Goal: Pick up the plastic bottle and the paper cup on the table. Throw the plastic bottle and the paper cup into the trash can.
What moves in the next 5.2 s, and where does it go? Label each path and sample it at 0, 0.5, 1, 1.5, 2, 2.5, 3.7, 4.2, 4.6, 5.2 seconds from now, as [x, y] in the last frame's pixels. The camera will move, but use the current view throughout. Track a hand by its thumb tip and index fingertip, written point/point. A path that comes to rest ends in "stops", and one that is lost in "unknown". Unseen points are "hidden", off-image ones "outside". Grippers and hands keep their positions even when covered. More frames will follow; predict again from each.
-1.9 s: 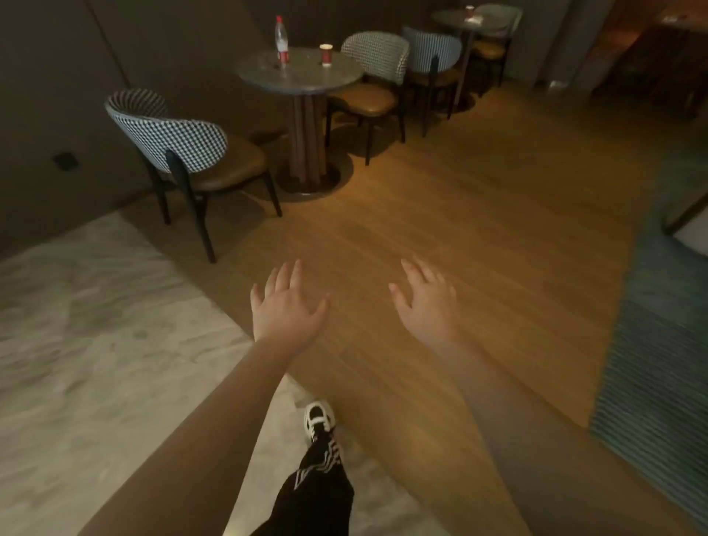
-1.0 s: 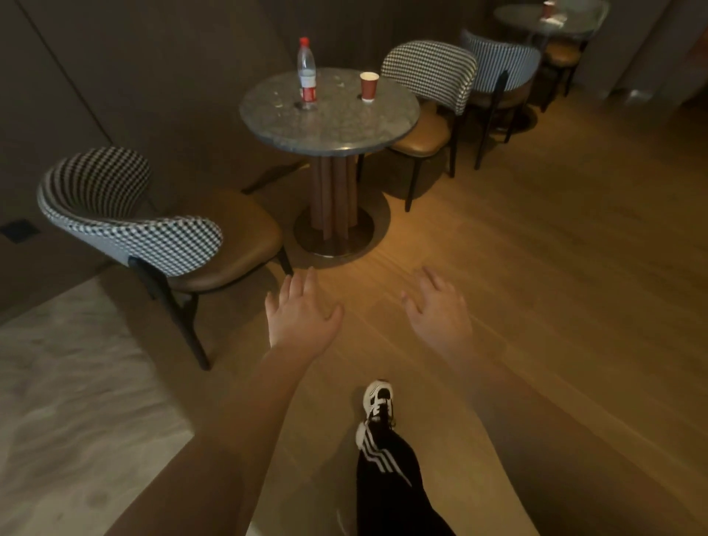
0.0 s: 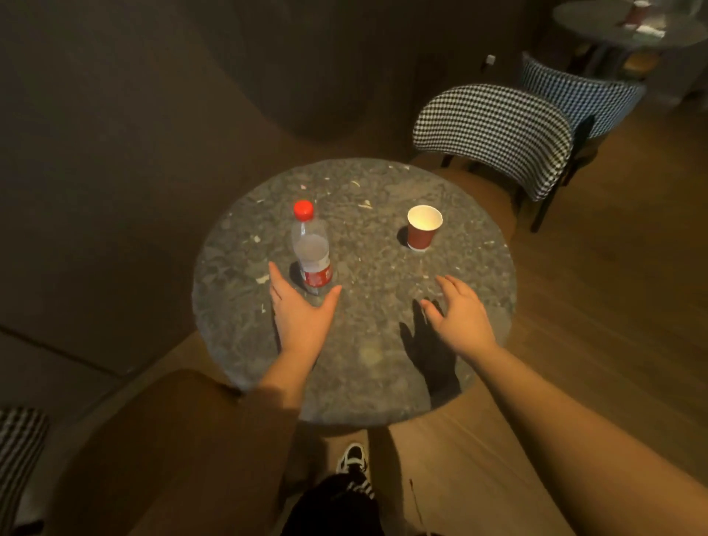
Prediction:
clear plastic bottle with red cap: [312, 250] [322, 237] [408, 217] outside outside hidden hidden hidden hidden hidden
red paper cup: [423, 228] [423, 224] [487, 249] outside hidden hidden hidden hidden hidden hidden
left hand: [339, 287]/[271, 266] [343, 247]/[315, 228] [429, 229]/[402, 201] outside unknown
right hand: [423, 299]/[438, 276] [402, 227]/[437, 196] [467, 243]/[504, 223] outside unknown

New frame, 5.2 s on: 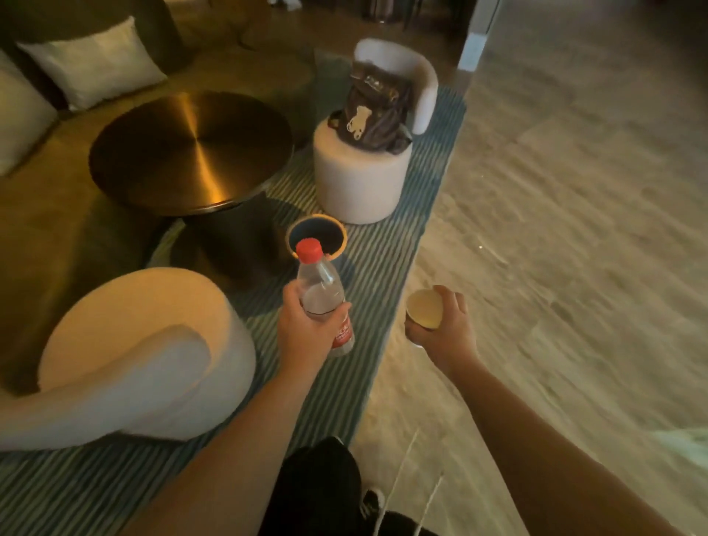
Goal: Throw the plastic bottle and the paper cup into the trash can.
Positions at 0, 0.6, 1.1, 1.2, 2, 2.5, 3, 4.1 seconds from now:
clear plastic bottle with red cap: [322, 293] [288, 239] [307, 262] [314, 263] [314, 263] [314, 263] hidden hidden
red paper cup: [424, 313] [366, 213] [348, 224] [344, 227] [329, 253] [329, 253] hidden hidden
left hand: [349, 306]/[315, 285] [306, 179]/[280, 171] [313, 191]/[285, 195] [308, 188]/[282, 205] [292, 182]/[271, 191] [288, 218]/[269, 244] [204, 390]/[188, 450] unknown
right hand: [404, 323]/[432, 287] [346, 179]/[354, 160] [327, 186]/[328, 178] [325, 190]/[326, 180] [315, 160]/[306, 152] [276, 183]/[255, 185] [180, 329]/[148, 336] outside

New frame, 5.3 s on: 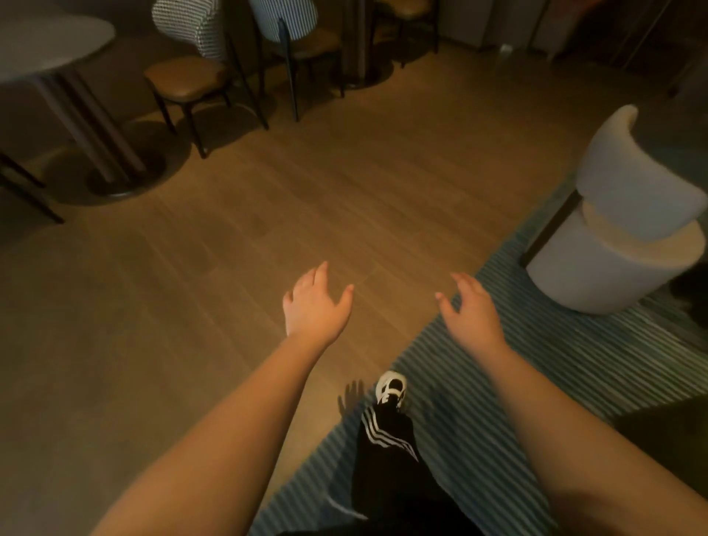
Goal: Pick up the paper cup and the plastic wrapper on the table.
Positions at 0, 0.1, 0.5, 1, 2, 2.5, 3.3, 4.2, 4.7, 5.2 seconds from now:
left hand: [350, 281]/[324, 259] [359, 228]/[335, 210] [375, 99]/[355, 91] [361, 31]/[347, 30] outside outside outside outside outside outside
right hand: [436, 291]/[451, 272] [439, 238]/[452, 224] [432, 106]/[440, 100] [406, 38]/[412, 36] outside outside outside outside outside outside

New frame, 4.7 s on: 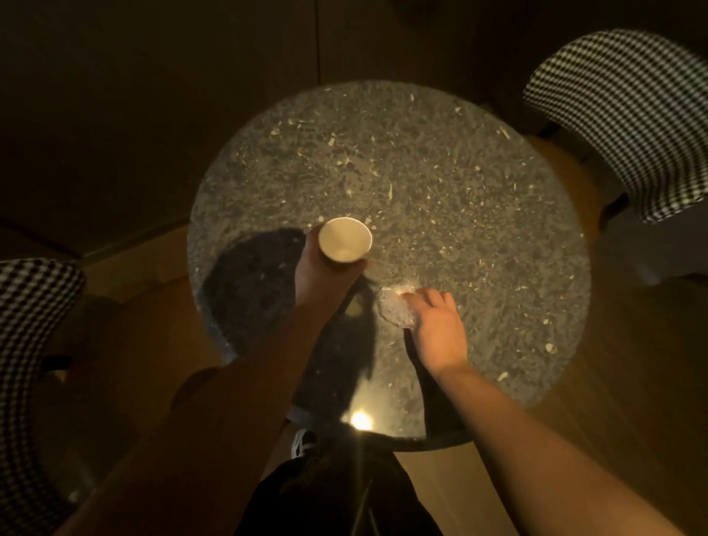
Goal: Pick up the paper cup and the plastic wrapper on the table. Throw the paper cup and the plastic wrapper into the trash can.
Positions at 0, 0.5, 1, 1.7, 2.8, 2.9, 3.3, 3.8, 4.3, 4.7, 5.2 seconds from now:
red paper cup: [344, 243] [202, 340] outside outside hidden hidden hidden hidden hidden hidden hidden
crumpled clear plastic wrapper with white packet: [397, 306] [294, 306] outside outside hidden hidden hidden hidden hidden hidden hidden
left hand: [370, 261]/[334, 228] [245, 348]/[184, 329] outside unknown
right hand: [420, 318]/[403, 291] [311, 307]/[297, 294] outside outside unknown

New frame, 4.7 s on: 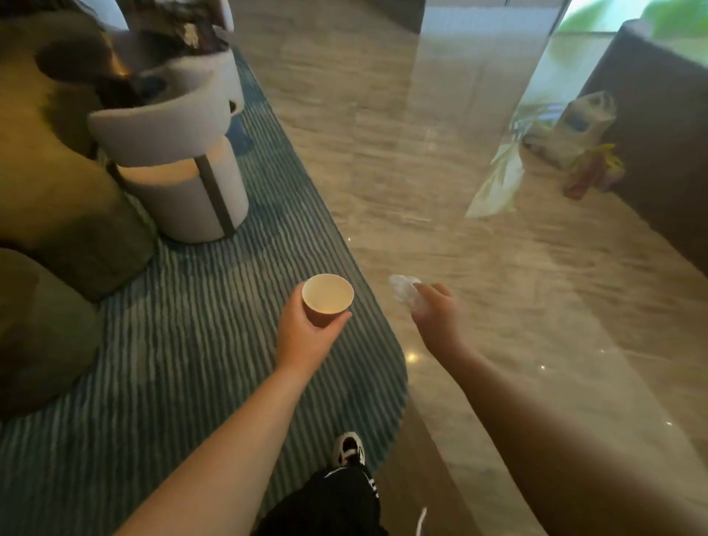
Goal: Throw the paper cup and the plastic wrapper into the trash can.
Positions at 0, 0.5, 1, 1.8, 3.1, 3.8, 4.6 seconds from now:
red paper cup: [326, 300] [326, 178] [305, 108] [235, 51] [209, 106] [209, 106] hidden
crumpled clear plastic wrapper with white packet: [406, 292] [387, 189] [355, 120] [277, 66] [233, 123] [229, 131] [229, 131]
left hand: [350, 312]/[317, 284] [349, 150]/[325, 137] [329, 68]/[310, 63] [249, 14]/[230, 7] [212, 79]/[199, 85] [193, 29]/[183, 37] [213, 15]/[214, 24]
right hand: [405, 305]/[406, 290] [392, 152]/[390, 143] [363, 65]/[359, 62] [272, 12]/[269, 11] [215, 75]/[212, 76] [202, 26]/[196, 28] [199, 16]/[188, 20]

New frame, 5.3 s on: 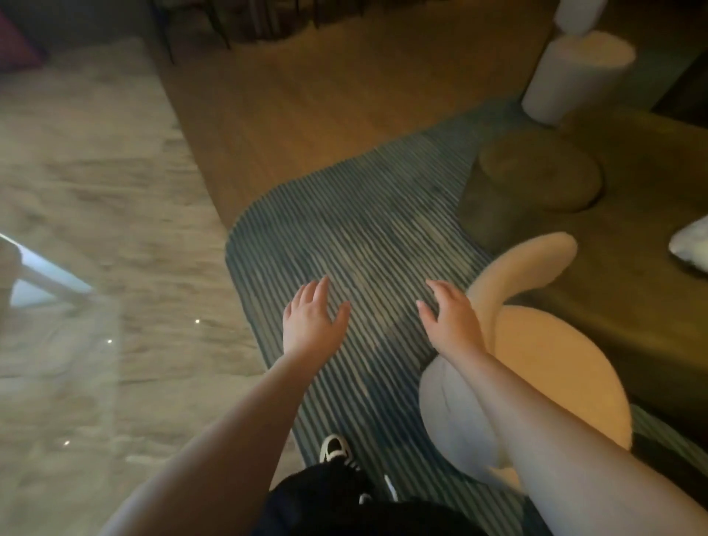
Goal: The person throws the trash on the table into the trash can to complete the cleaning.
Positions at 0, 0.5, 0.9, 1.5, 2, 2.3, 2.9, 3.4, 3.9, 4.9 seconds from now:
left hand: [345, 298]/[322, 273] [354, 151]/[339, 140] [386, 56]/[372, 51] outside outside outside outside outside outside outside
right hand: [420, 299]/[426, 279] [404, 157]/[412, 150] [425, 65]/[432, 65] [441, 1]/[448, 2] outside outside outside outside outside outside

